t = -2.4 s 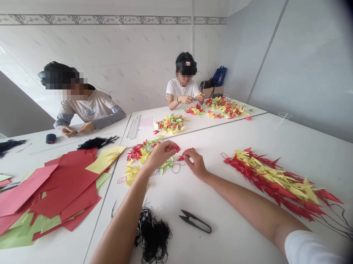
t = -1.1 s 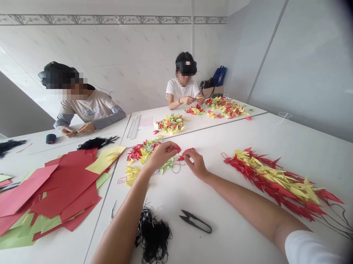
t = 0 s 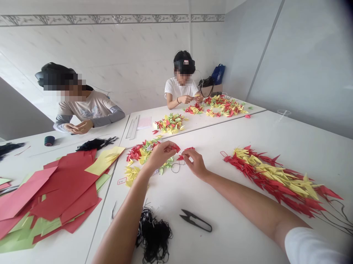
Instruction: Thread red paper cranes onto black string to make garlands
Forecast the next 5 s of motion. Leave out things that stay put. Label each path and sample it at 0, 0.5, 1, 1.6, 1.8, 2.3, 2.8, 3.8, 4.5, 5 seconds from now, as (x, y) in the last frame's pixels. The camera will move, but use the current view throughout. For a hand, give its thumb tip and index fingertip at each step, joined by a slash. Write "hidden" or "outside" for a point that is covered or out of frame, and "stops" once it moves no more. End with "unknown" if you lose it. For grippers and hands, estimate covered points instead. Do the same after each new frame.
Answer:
red paper crane: (175, 147) (178, 150) (182, 154) (176, 164) (178, 164) (181, 161) (182, 159) stops
red paper crane: hidden hidden hidden hidden hidden hidden hidden (128, 154) (169, 167) (166, 166)
left hand: (177, 151)/(177, 150) (179, 153)/(180, 153) (180, 154)/(180, 156) (151, 129)/(150, 135) (151, 132)/(152, 137) (155, 146)/(161, 144) (184, 157)/(187, 151) (131, 156)/(127, 153) (169, 161)/(168, 161) (164, 160)/(165, 162)
right hand: (184, 155)/(181, 157) (184, 155)/(182, 155) (182, 157)/(181, 154) (179, 163)/(174, 165) (181, 161)/(175, 162) (186, 155)/(181, 155) (184, 157)/(182, 157) (175, 174)/(174, 176) (179, 164)/(178, 167) (177, 167)/(175, 170)

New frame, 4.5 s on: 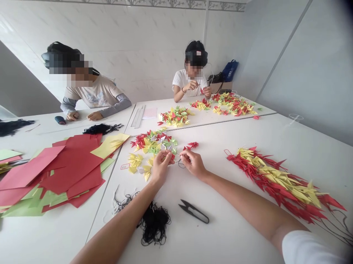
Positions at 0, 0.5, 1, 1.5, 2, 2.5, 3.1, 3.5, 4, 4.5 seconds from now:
black string with needle and red cranes: (184, 156) (182, 157) (182, 157) (182, 157) (182, 157) (183, 157) (183, 157) (182, 154) (173, 154) (179, 154)
red paper crane: (172, 158) (169, 156) (169, 156) (170, 155) (173, 155) (175, 156) (176, 157) (177, 157) (180, 154) (188, 152)
left hand: (173, 152)/(171, 152) (168, 151)/(168, 152) (169, 151)/(168, 153) (171, 155)/(169, 149) (174, 158)/(172, 153) (173, 157)/(176, 157) (174, 157)/(176, 158) (163, 150)/(164, 152) (139, 133)/(139, 139) (151, 138)/(150, 140)
right hand: (182, 156)/(180, 159) (180, 159)/(177, 161) (180, 159)/(177, 161) (179, 158)/(178, 161) (179, 159)/(178, 161) (179, 158)/(178, 159) (179, 159)/(178, 159) (180, 158)/(178, 159) (186, 154)/(179, 153) (194, 151)/(186, 151)

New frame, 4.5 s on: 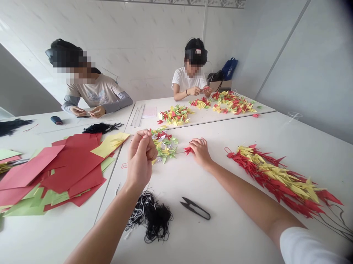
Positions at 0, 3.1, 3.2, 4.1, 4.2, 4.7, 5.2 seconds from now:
black string with needle and red cranes: (179, 153) (179, 161) (180, 159) (185, 153) (186, 153) (181, 159) (180, 160)
red paper crane: hidden (133, 132) (144, 135) (174, 159) (173, 158) (166, 157) (169, 161)
red paper crane: hidden (136, 133) (146, 136) (181, 159) (180, 159) (180, 159) hidden
small bunch of red paper cranes: hidden (135, 134) (146, 137) (180, 178) stops
left hand: (152, 136)/(152, 138) (136, 129)/(134, 129) (145, 133)/(145, 133) (179, 157)/(179, 158) (176, 155)/(176, 157) (169, 153)/(170, 157) (167, 151)/(167, 157)
right hand: (194, 149)/(186, 149) (179, 157)/(178, 159) (181, 154)/(180, 157) (187, 149)/(186, 152) (186, 149)/(186, 152) (182, 155)/(180, 156) (178, 162)/(176, 165)

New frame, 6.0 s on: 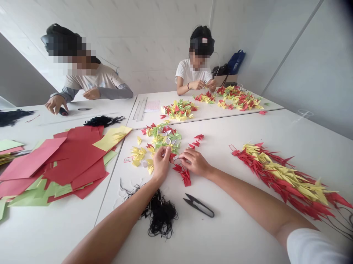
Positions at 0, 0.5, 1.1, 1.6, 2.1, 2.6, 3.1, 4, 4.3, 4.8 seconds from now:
black string with needle and red cranes: (183, 157) (184, 156) (184, 156) (184, 156) (184, 156) (184, 157) (184, 146) (188, 155) (185, 153) (188, 157)
red paper crane: (172, 157) (169, 153) (174, 151) (177, 152) (181, 154) (182, 155) (186, 145) (189, 156) (185, 159) (189, 164)
left hand: (170, 147)/(171, 154) (174, 149)/(173, 150) (177, 152)/(178, 149) (180, 153)/(178, 147) (179, 152)/(178, 153) (176, 151)/(175, 156) (162, 142)/(162, 145) (183, 154)/(183, 156) (181, 153)/(180, 154) (187, 159)/(188, 160)
right hand: (182, 158)/(180, 161) (183, 156)/(181, 159) (183, 154)/(182, 156) (183, 154)/(181, 155) (184, 153)/(182, 155) (187, 150)/(185, 152) (190, 146)/(189, 148) (184, 161)/(182, 156) (185, 152)/(185, 150) (189, 154)/(188, 156)

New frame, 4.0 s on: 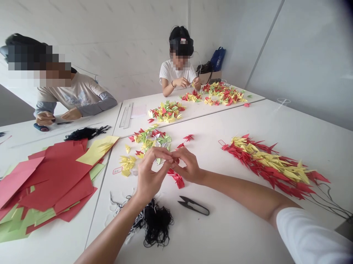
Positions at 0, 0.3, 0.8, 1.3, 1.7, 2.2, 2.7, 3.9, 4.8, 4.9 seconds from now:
black string with needle and red cranes: (174, 158) (171, 157) (172, 162) (179, 156) (187, 150) (201, 154) (205, 137) (212, 174) (212, 178) (212, 174)
red paper crane: hidden hidden hidden hidden hidden (201, 197) (205, 153) (222, 175) (221, 171) (217, 168)
left hand: (169, 159)/(169, 160) (167, 158)/(166, 160) (171, 164)/(171, 165) (179, 154)/(182, 154) (190, 144)/(195, 140) (199, 152)/(212, 137) (206, 175)/(212, 168) (186, 142)/(194, 136) (209, 171)/(214, 164) (209, 167)/(210, 167)
right hand: (171, 165)/(169, 161) (171, 156)/(170, 155) (173, 159)/(171, 161) (182, 155)/(178, 149) (191, 141)/(186, 141) (206, 137)/(200, 137) (222, 108)/(215, 110) (234, 188)/(233, 194) (226, 191)/(228, 198) (227, 193)/(229, 200)

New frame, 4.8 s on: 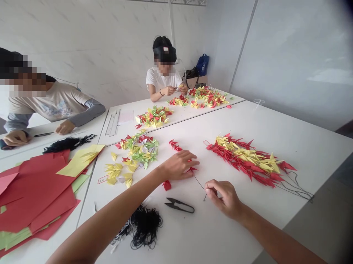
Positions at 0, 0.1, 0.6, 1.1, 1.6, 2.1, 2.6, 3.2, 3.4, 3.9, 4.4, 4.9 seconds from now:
black string with needle and red cranes: (196, 178) (196, 174) (188, 170) (183, 169) (170, 147) stops
red paper crane: (192, 169) (190, 167) (176, 155) (165, 147) stops
red paper crane: hidden hidden hidden (164, 164) (156, 158) (152, 155) (153, 154) stops
left hand: (194, 172)/(199, 165) (194, 168)/(195, 168) (174, 152)/(178, 152) (167, 164)/(166, 163) (158, 158)/(161, 157) (151, 156)/(158, 153) (154, 156)/(159, 152) (157, 158)/(160, 152) stops
right hand: (207, 189)/(209, 195) (208, 190)/(209, 196) (203, 191)/(205, 197) (194, 179)/(196, 185) (165, 154)/(166, 157) stops

